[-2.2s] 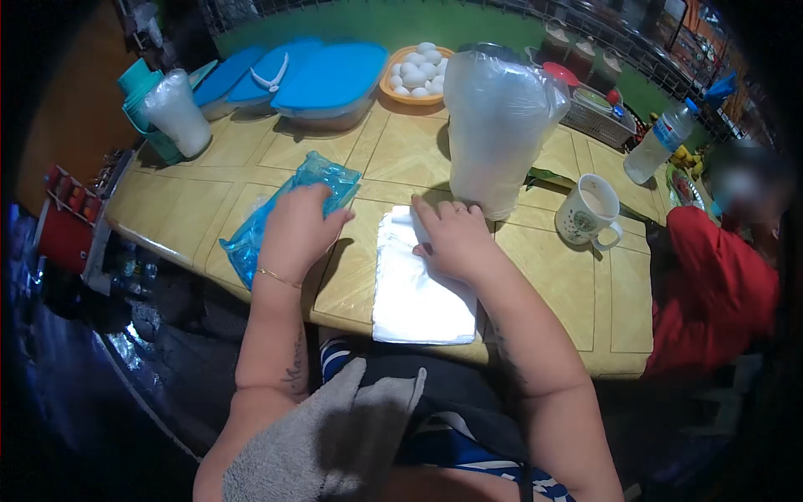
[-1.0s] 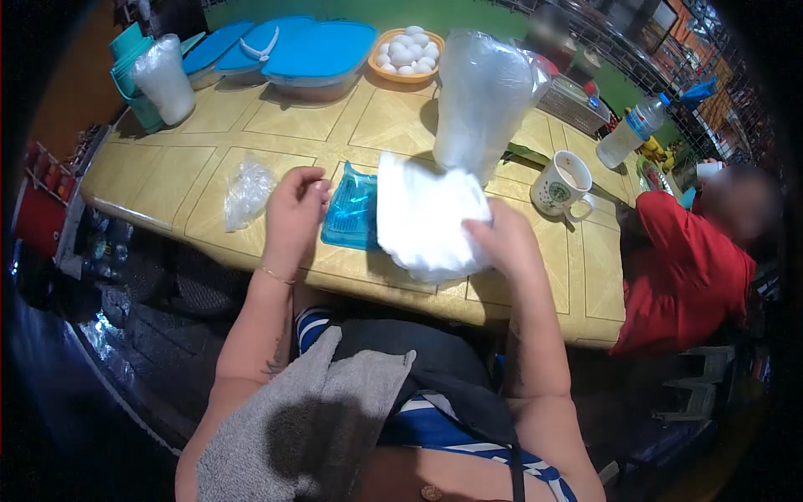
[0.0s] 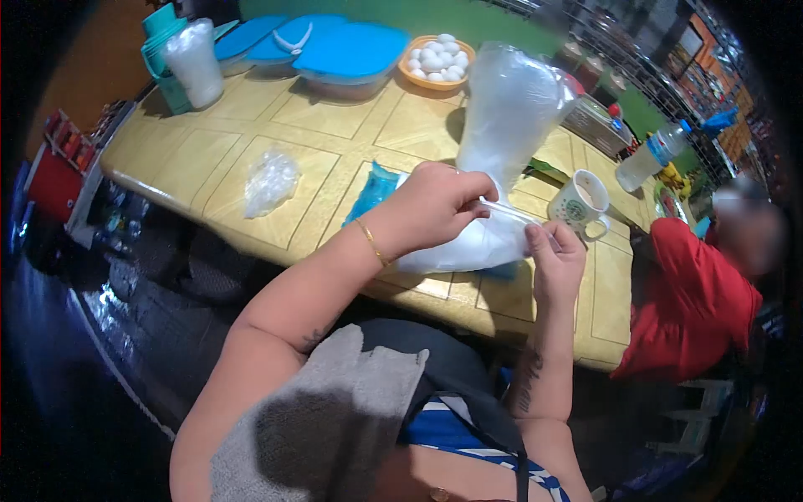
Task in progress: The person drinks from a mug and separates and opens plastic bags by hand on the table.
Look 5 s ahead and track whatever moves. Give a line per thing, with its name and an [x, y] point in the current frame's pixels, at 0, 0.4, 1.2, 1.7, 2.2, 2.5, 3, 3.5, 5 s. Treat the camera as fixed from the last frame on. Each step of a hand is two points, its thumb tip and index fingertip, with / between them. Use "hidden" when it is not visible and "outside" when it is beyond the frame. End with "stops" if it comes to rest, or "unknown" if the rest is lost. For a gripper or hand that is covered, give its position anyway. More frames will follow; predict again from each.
stack of clear plastic bags: [462, 248] [466, 242] [468, 225] stops
small crumpled clear plastic: [270, 183] [270, 183] [343, 158] [340, 170] stops
clear plastic bag: [499, 228] [499, 224] [499, 230] [499, 228] [542, 229] [513, 266] [513, 319] [546, 315] [498, 114]
left hand: [481, 216]/[485, 203] [463, 215]/[467, 194] [344, 182]/[339, 148] [445, 194]/[451, 150] [519, 224]/[537, 214] [508, 248]/[515, 245] [521, 326]/[501, 308] [460, 307]/[463, 287] [449, 152]/[461, 144]
right hand: [524, 231]/[531, 241] [542, 231]/[545, 227] [536, 247]/[543, 244] [538, 246]/[547, 246] [477, 279]/[496, 220] [601, 331]/[593, 220] [534, 294]/[532, 289] [616, 269]/[602, 239] [520, 169]/[519, 160]

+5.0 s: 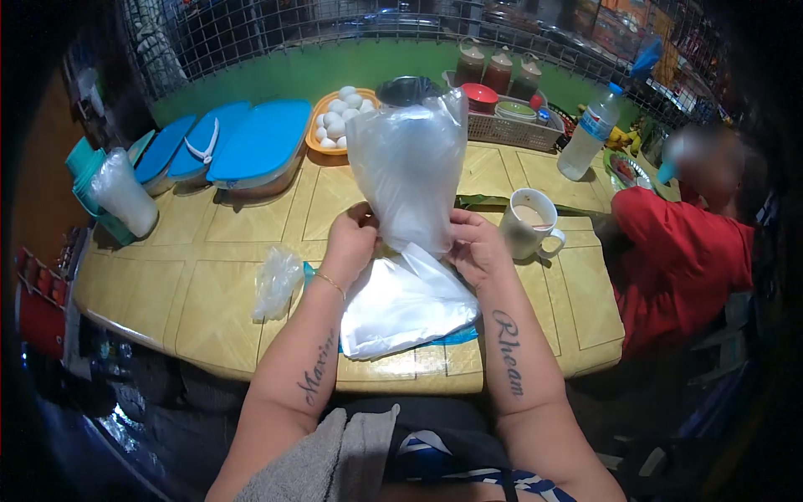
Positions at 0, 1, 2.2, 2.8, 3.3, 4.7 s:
stack of clear plastic bags: [404, 307] [404, 307] [404, 307] [373, 300] [367, 281] [398, 320]
clear plastic bag: hidden hidden [407, 288] [383, 273] [363, 256] [415, 281]
left hand: [373, 227]/[382, 214] [382, 225]/[377, 206] [396, 270]/[395, 257] [351, 213]/[350, 212] [289, 198]/[305, 196] [389, 237]/[380, 244]
right hand: [448, 222]/[444, 211] [421, 251]/[437, 203] [404, 278]/[419, 244] [422, 305]/[420, 288] [449, 268]/[447, 259] [448, 257]/[450, 252]

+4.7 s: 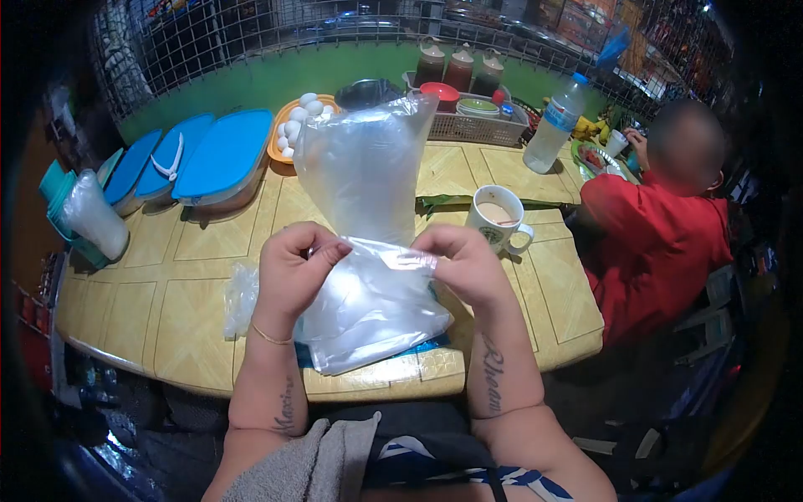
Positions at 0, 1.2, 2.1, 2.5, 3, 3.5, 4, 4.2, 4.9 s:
clear plastic bag: [376, 289] [411, 317] [365, 280] [384, 283] [364, 280] [339, 319] [383, 281] [377, 199] [367, 177]
left hand: [346, 246]/[339, 253] [366, 273]/[355, 257] [326, 231]/[318, 207] [358, 261]/[340, 229] [359, 254]/[342, 250] [280, 304]/[315, 225] [278, 206]/[282, 186] [239, 145]/[246, 114] [314, 203]/[317, 185]
right hand: [408, 262]/[410, 257] [549, 247]/[521, 195] [439, 251]/[456, 244] [418, 258]/[422, 252] [333, 328]/[339, 318] [388, 344]/[400, 331] [525, 170]/[485, 103] [475, 105]/[461, 61] [438, 184]/[433, 162]

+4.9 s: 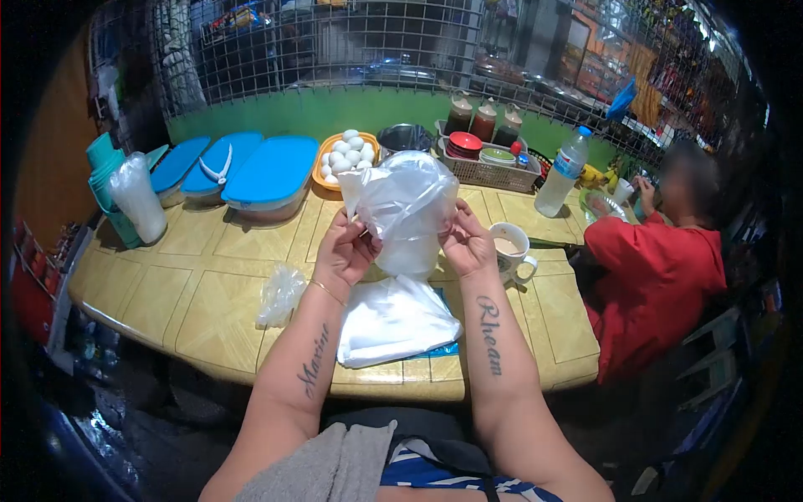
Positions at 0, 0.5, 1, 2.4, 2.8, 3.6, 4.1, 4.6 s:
clear plastic bag: hidden hidden hidden hidden hidden [380, 321] [398, 291] [405, 284]
left hand: [361, 217]/[364, 204] [372, 225]/[375, 218] [372, 261]/[380, 241] [363, 249]/[364, 238] [373, 242]/[366, 228] [354, 218]/[352, 211] [399, 246]/[395, 240] [390, 279]/[389, 278]
right hand: [460, 216]/[457, 198] [450, 208]/[446, 197] [433, 254]/[432, 249] [438, 247]/[439, 229] [415, 248]/[427, 233] [385, 309]/[387, 301] [392, 273]/[406, 244] [415, 258]/[429, 251]

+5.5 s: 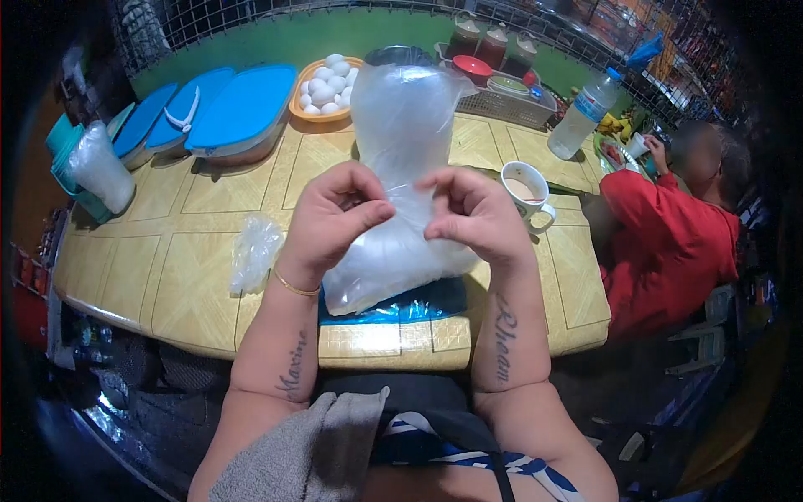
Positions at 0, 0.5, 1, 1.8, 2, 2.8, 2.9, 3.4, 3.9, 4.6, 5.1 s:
stack of clear plastic bags: [391, 266] [393, 264] [404, 267] [394, 286] stops
clear plastic bag: [399, 236] [416, 240] [434, 242] [412, 115] [406, 109] [403, 136] stops
left hand: [390, 214]/[377, 201] [405, 228]/[398, 216] [307, 198]/[336, 195] [342, 127]/[357, 104] [344, 157]/[356, 133] [373, 179]/[369, 154] [377, 178]/[371, 152] unknown
right hand: [427, 234]/[426, 195] [470, 185]/[478, 180] [542, 234]/[541, 161] [482, 119]/[472, 108] [473, 148]/[462, 136] [444, 161]/[441, 146] [425, 174]/[424, 159] [489, 182]/[495, 144] unknown

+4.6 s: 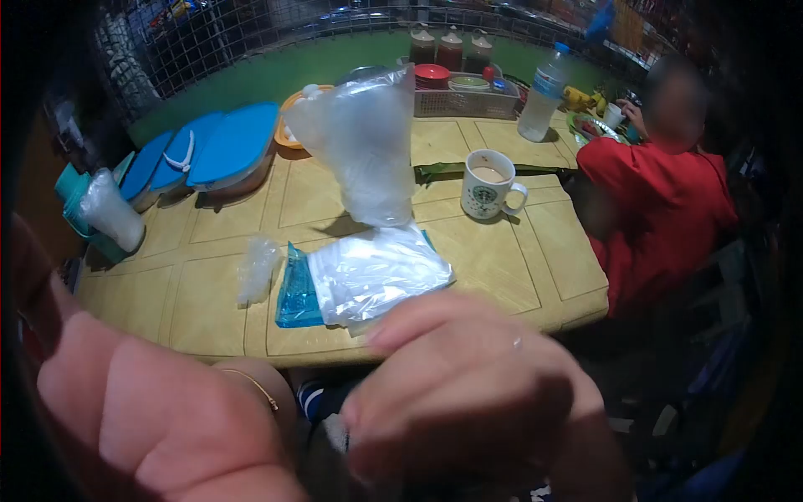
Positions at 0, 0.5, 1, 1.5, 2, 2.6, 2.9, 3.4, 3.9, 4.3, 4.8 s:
right hand: [432, 346]/[415, 330] outside [469, 378]/[350, 415] [273, 396]/[309, 355] [278, 375]/[290, 348] [607, 478]/[617, 395] unknown

